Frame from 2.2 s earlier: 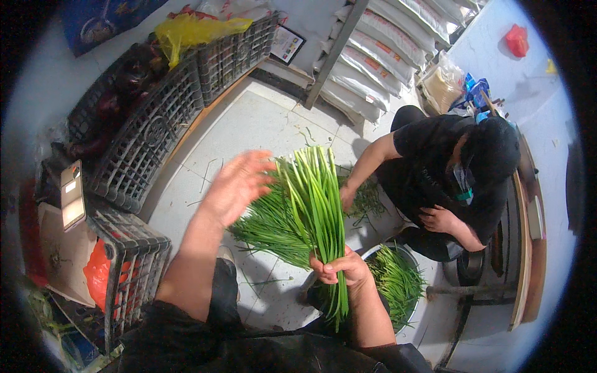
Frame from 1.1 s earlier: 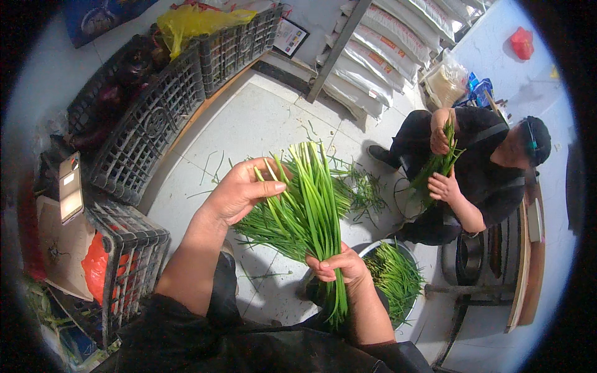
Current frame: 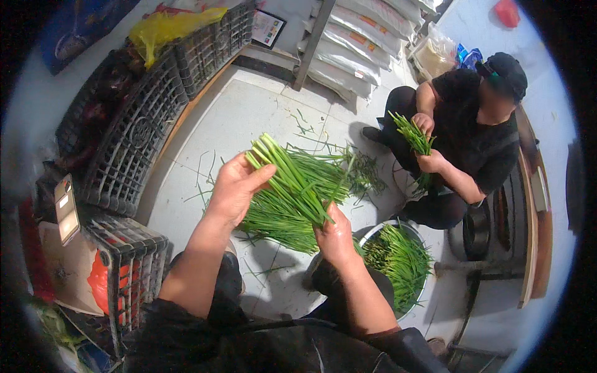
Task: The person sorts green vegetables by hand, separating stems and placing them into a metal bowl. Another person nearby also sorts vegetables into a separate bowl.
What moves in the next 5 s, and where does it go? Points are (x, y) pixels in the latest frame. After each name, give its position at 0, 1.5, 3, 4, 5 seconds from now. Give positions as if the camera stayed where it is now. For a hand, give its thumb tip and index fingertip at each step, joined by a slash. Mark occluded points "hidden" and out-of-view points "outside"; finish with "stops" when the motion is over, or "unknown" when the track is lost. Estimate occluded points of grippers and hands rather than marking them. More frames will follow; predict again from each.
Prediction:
bunch of green garlic chives: (298, 186) (303, 181) (285, 196) (285, 209) (285, 213)
left hand: (270, 166)/(270, 154) (274, 173)/(275, 168) (286, 177)/(290, 165) (304, 204)/(304, 196) (303, 208)/(305, 201)
right hand: (317, 224)/(319, 207) (323, 220)/(329, 209) (302, 229)/(305, 211) (315, 193)/(316, 196) (335, 196)/(342, 196)

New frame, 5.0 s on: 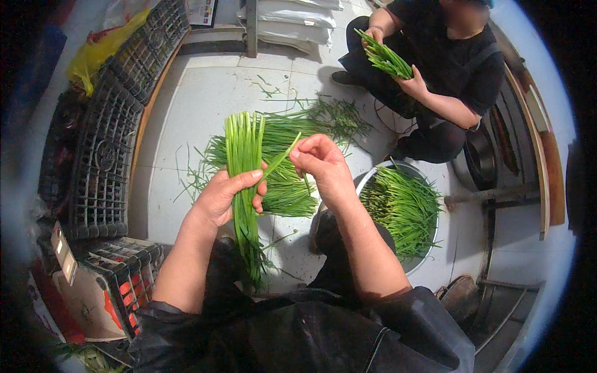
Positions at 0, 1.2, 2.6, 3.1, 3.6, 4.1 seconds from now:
bunch of green garlic chives: (245, 186) (246, 186) (256, 191) (252, 181) (250, 176) (264, 188)
left hand: (261, 176)/(266, 168) (239, 157)/(257, 140) (240, 152)/(257, 148) (229, 145)/(248, 139) (243, 150)/(249, 143) (247, 156)/(261, 148)
right hand: (294, 154)/(302, 151) (252, 179)/(238, 188) (264, 173)/(251, 181) (266, 169)/(268, 174) (258, 177)/(270, 167) (282, 162)/(276, 168)

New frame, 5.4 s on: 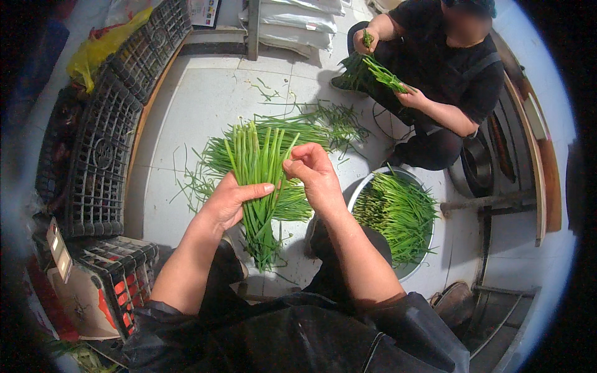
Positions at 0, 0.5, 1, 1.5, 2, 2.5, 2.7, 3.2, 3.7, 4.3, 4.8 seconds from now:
bunch of green garlic chives: (257, 191) (256, 187) (244, 192) (263, 203) (261, 200) (258, 197) (260, 198) (246, 196) (262, 202) (264, 205) (257, 194)
left hand: (272, 186)/(275, 167) (274, 184)/(271, 169) (259, 183)/(262, 170) (267, 187)/(278, 174) (276, 190)/(280, 174) (272, 187)/(276, 171) (274, 186)/(277, 172) (262, 189)/(266, 181) (278, 191)/(283, 171) (281, 196)/(285, 183) (274, 183)/(272, 175)
right hand: (284, 165)/(292, 154) (278, 166)/(289, 154) (316, 166)/(320, 160) (282, 160)/(293, 155) (288, 161)/(295, 158) (305, 151)/(309, 151) (283, 173)/(293, 167) (323, 170)/(330, 164) (296, 158)/(304, 156) (303, 162)/(312, 155) (299, 162)/(309, 163)

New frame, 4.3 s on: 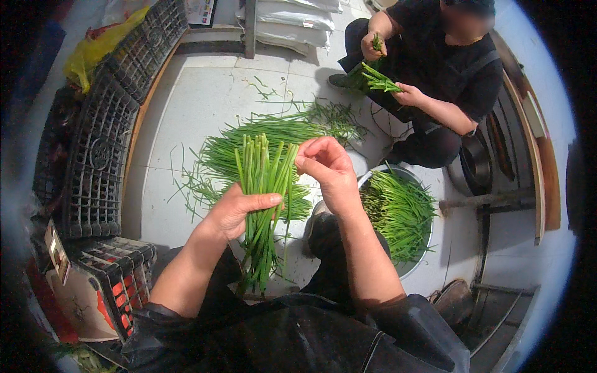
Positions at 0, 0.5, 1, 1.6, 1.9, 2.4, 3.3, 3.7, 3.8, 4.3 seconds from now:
bunch of green garlic chives: (261, 205) (254, 193) (262, 202) (273, 201) (267, 213) (264, 216) (259, 205) stops
left hand: (278, 196)/(282, 183) (271, 183)/(268, 174) (282, 193)/(286, 175) (292, 193)/(294, 187) (297, 191)/(296, 183) (283, 202)/(290, 198) (275, 195)/(279, 184) (277, 194)/(278, 184) (276, 193)/(276, 184) (277, 192)/(276, 179)
right hand: (300, 161)/(309, 154) (296, 161)/(306, 162) (299, 157)/(302, 155) (312, 159)/(318, 152) (314, 156)/(321, 154) (308, 170)/(314, 166) (298, 160)/(304, 159) (291, 166)/(297, 162) (294, 163)/(300, 162) (287, 161)/(295, 157)

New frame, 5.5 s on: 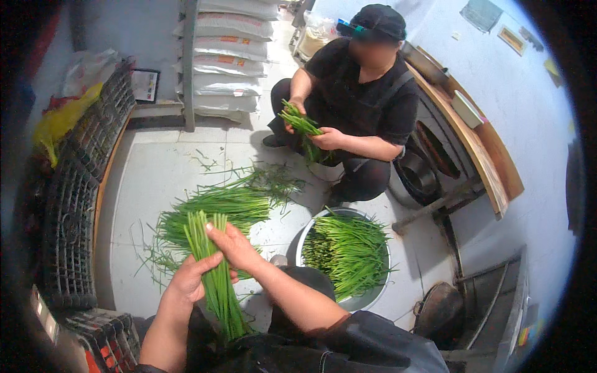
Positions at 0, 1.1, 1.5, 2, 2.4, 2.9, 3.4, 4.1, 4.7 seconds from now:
bunch of green garlic chives: (216, 275) (211, 270) (202, 268) (206, 274) (197, 267) (193, 257) (162, 255) (122, 267) (182, 260)
small bunch of green garlic chives: hidden hidden (235, 261) (237, 260) (237, 253) (231, 252) (233, 262) (234, 263) (229, 288)
left hand: (217, 254)/(225, 250) (210, 251)/(212, 241) (207, 247)/(211, 243) (212, 254)/(217, 245) (203, 245)/(204, 241) (205, 247)/(202, 241) (178, 241)/(175, 234) (142, 240)/(134, 241) (201, 246)/(201, 244)
right hand: (208, 226)/(206, 230) (232, 206)/(225, 211) (232, 208)/(232, 210) (210, 231)/(214, 226) (229, 208)/(229, 211) (217, 219)/(221, 217) (204, 248)/(208, 244) (215, 237)/(220, 237) (211, 256)/(199, 246)

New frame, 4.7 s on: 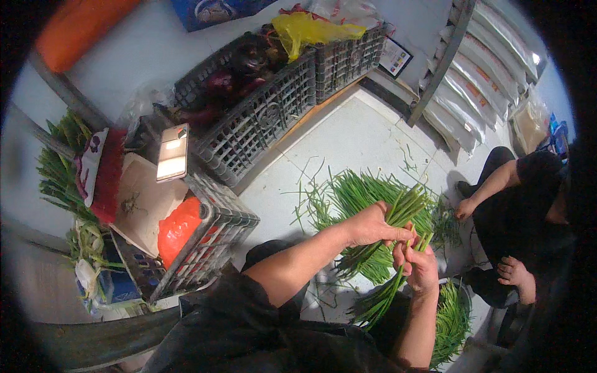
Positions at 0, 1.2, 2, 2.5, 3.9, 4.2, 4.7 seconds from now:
bunch of green garlic chives: (382, 231) (368, 214) (346, 220) (371, 233) (403, 241) (404, 243) (422, 242)
small bunch of green garlic chives: (394, 283) (418, 252) (419, 350) hidden hidden hidden hidden
left hand: (410, 236)/(407, 233) (391, 209)/(390, 202) (362, 186)/(360, 187) (382, 202)/(386, 197) (391, 187)/(390, 180) (401, 214)/(402, 211) (355, 205)/(347, 187)
right hand: (410, 249)/(401, 232) (428, 228)/(416, 229) (419, 346)/(420, 346) (452, 304)/(463, 301) (388, 268)/(390, 257) (392, 266)/(397, 252) (407, 266)/(409, 253)

